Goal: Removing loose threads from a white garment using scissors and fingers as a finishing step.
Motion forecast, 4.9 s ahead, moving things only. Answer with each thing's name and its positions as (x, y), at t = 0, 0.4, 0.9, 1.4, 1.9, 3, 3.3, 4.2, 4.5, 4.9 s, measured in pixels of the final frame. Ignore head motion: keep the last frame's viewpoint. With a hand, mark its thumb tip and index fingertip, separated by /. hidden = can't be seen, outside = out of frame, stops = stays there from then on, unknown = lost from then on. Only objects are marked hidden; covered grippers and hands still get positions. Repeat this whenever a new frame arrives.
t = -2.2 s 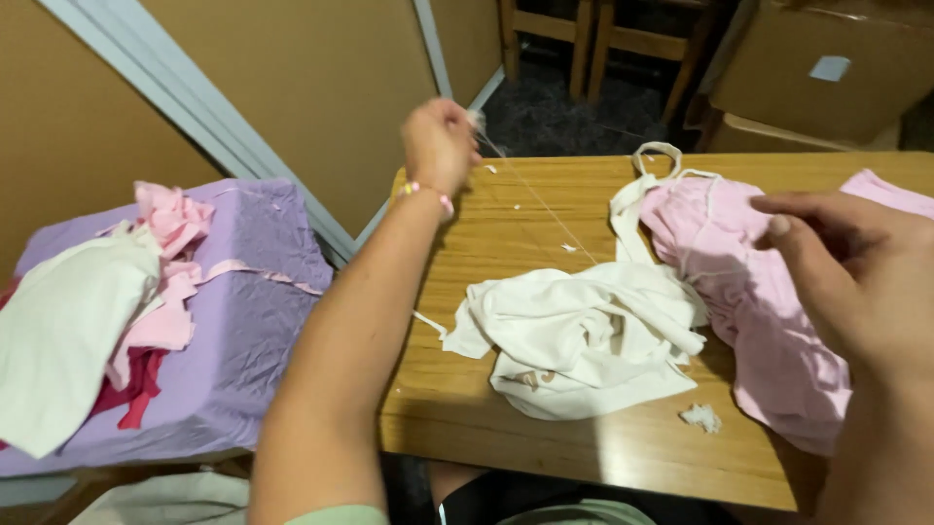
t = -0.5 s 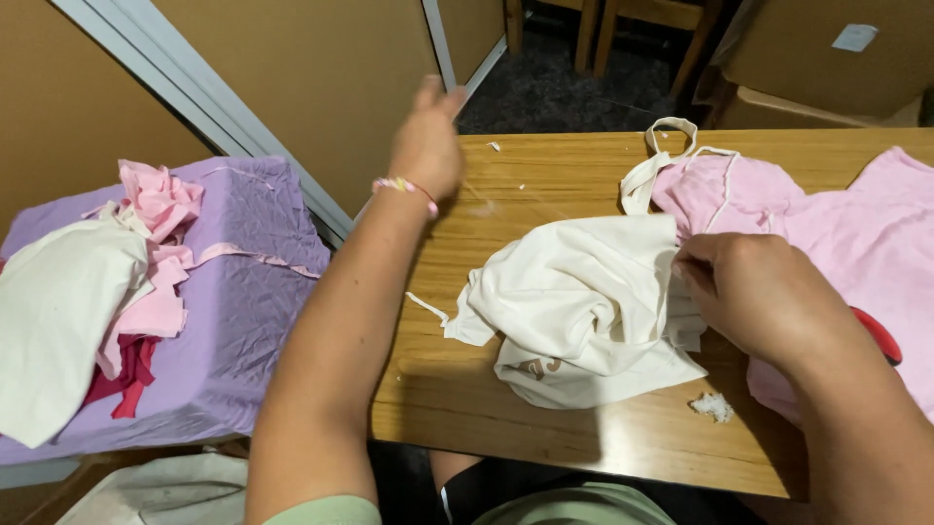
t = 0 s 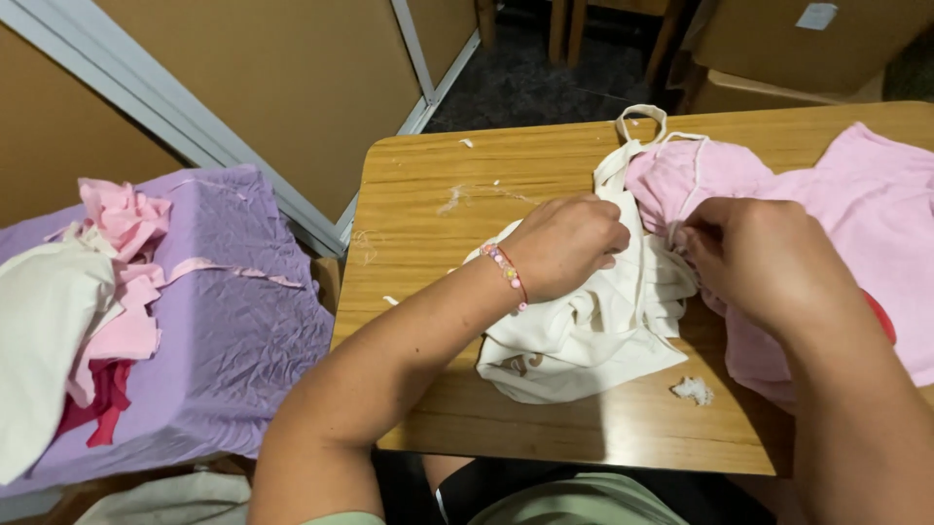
white garment: (591, 321) (572, 301) (572, 301) (579, 306) (572, 302) (601, 330) (596, 328) (596, 315) (594, 313) (592, 295)
red and black scissors: (876, 315) (882, 314) (891, 312) (822, 293) (813, 284) hidden hidden hidden hidden hidden
long white thread: (474, 194) (562, 170) (434, 178) stops
left hand: (610, 261)/(598, 257) (563, 116)/(561, 112) (378, 148)/(385, 121) (540, 166)/(545, 162) (551, 188)/(566, 174) (609, 289)/(589, 304) (632, 282)/(632, 240) (584, 276)/(605, 249) (576, 260)/(578, 269) (554, 261)/(554, 262)
right hand: (692, 239)/(700, 245) (689, 265)/(685, 264) (725, 209)/(725, 172) (632, 226)/(660, 225) (630, 217)/(664, 217) (662, 267)/(634, 254) (679, 260)/(659, 245) (646, 271)/(641, 266) (656, 252)/(648, 251) (709, 202)/(704, 192)

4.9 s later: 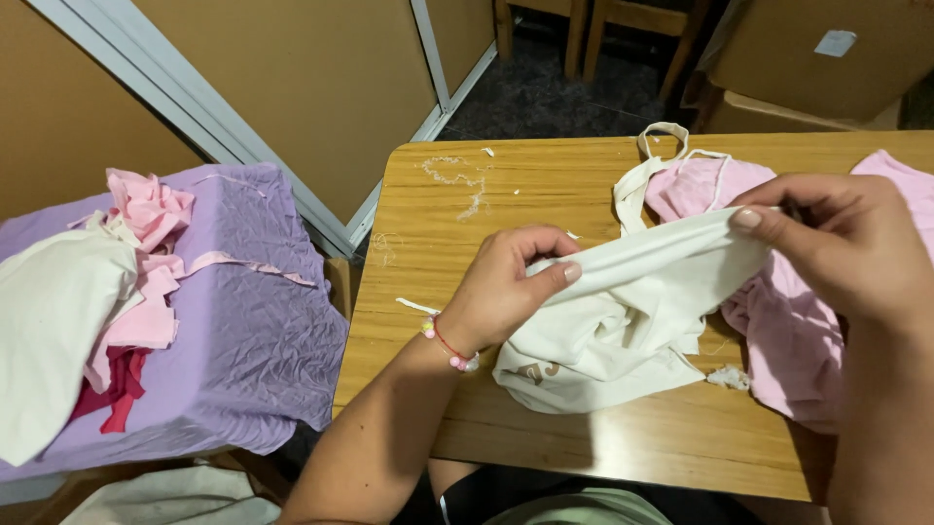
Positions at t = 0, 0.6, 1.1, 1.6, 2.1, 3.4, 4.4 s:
white garment: (620, 306) (639, 291) (636, 291) (621, 302) (621, 303) (602, 335) (601, 335)
red and black scissors: hidden hidden hidden (907, 290) (906, 289) (783, 263) (787, 256)
left hand: (580, 271)/(579, 272) (568, 253)/(558, 261) (570, 252)/(566, 262) (592, 246)/(593, 260) (585, 253)/(581, 257) (611, 281)/(610, 275) (609, 278)/(611, 272)
right hand: (736, 221)/(731, 211) (766, 186)/(789, 198) (775, 173)/(795, 191) (729, 195)/(749, 200) (732, 193)/(752, 196) (630, 282)/(625, 270) (642, 288)/(633, 255)

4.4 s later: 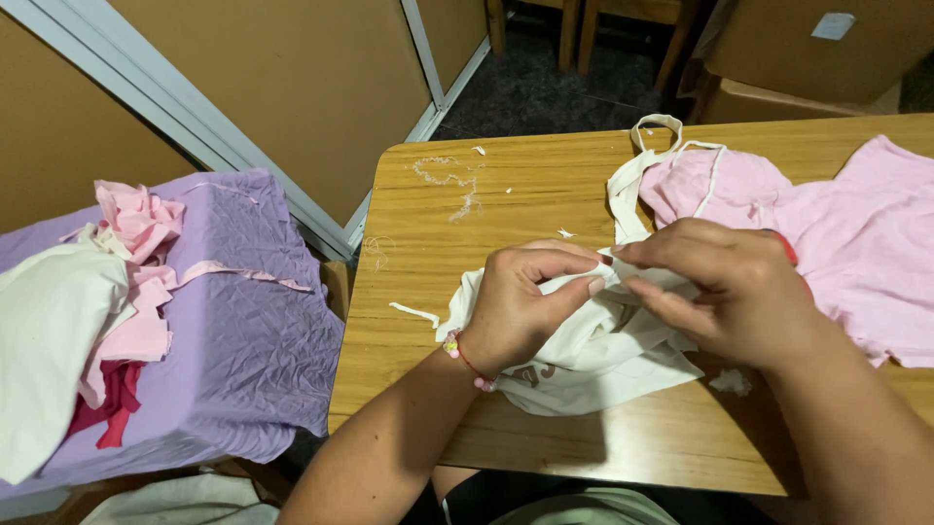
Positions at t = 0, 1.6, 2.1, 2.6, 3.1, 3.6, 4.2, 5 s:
white garment: (595, 338) (596, 340) (600, 329) (614, 322) (605, 326) (595, 329) stops
red and black scissors: (782, 254) (781, 275) (814, 268) (813, 257) (655, 227) (777, 310) stops
left hand: (602, 280)/(604, 274) (597, 280)/(605, 270) (592, 272)/(593, 269) (590, 268)/(589, 263) (588, 264)/(587, 258) (584, 260)/(583, 255) (589, 267)/(592, 263) (592, 270)/(592, 266)
right hand: (635, 290)/(625, 255) (619, 273)/(619, 257) (658, 242)/(654, 246) (909, 202)/(892, 181) (658, 250)/(637, 193) (629, 279)/(610, 258) (615, 272)/(625, 281) (614, 273)/(623, 279)

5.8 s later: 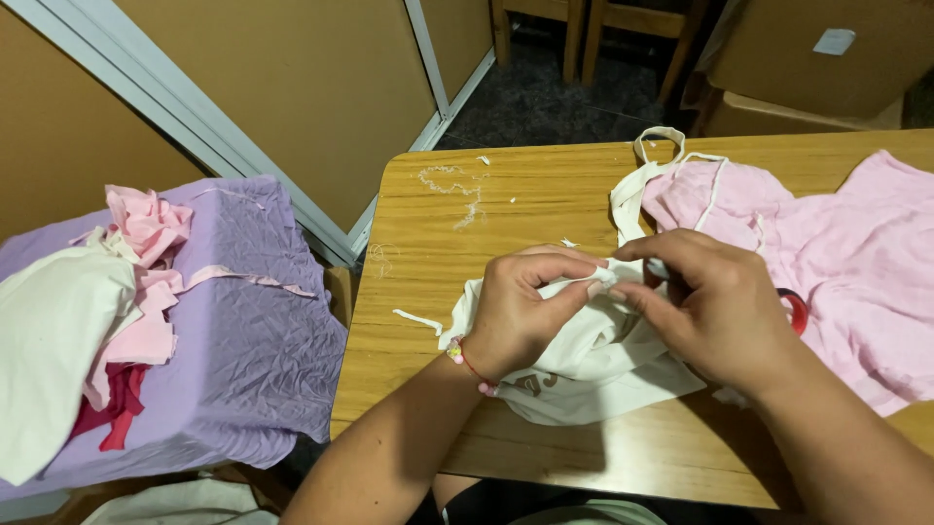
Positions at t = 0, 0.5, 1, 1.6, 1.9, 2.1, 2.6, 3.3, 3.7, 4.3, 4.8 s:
red and black scissors: (788, 309) (786, 301) (788, 297) (772, 302) (764, 305) (670, 286) (678, 270) (686, 265) (711, 258) (750, 248) hidden
left hand: (601, 282)/(603, 279) (596, 283)/(603, 279) (601, 283)/(593, 297) (590, 276)/(598, 279) (595, 291)/(611, 286) (598, 294)/(600, 284) (601, 293)/(604, 293) (602, 292)/(610, 282) (600, 285)/(605, 280) (595, 287)/(599, 284) (550, 270)/(567, 274)
right hand: (619, 292)/(626, 254) (641, 283)/(634, 272) (646, 284)/(635, 274) (656, 269)/(643, 248) (646, 316)/(594, 253) (642, 298)/(631, 288) (660, 283)/(640, 275) (668, 273)/(644, 257) (637, 286)/(628, 276) (697, 234)/(702, 230) (835, 195)/(824, 197)

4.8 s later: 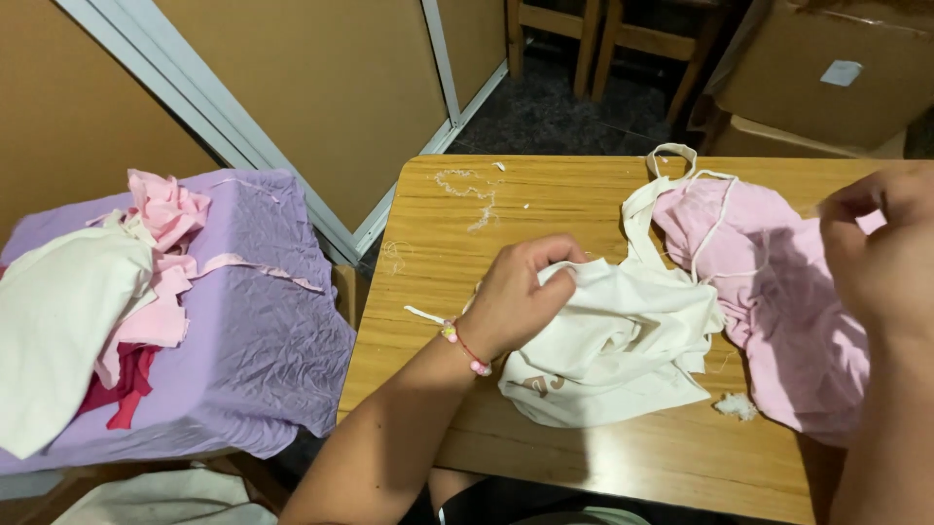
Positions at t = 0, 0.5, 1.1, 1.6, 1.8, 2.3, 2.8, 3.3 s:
white garment: (613, 335) (617, 346) (614, 359) (615, 350) (613, 351) (608, 358) (608, 350) (608, 347)
left hand: (567, 273)/(583, 278) (612, 294)/(619, 287) (623, 317)/(627, 317) (614, 308)/(622, 310) (622, 308)/(625, 310) (632, 319)/(639, 313) (622, 300)/(626, 295) (619, 298)/(621, 292)
right hand: (845, 218)/(834, 218) (753, 283)/(714, 217) (661, 320)/(664, 325) (663, 305)/(663, 304) (658, 306)/(650, 304) (647, 301)/(644, 300) (639, 305)/(635, 278) (666, 293)/(660, 288)

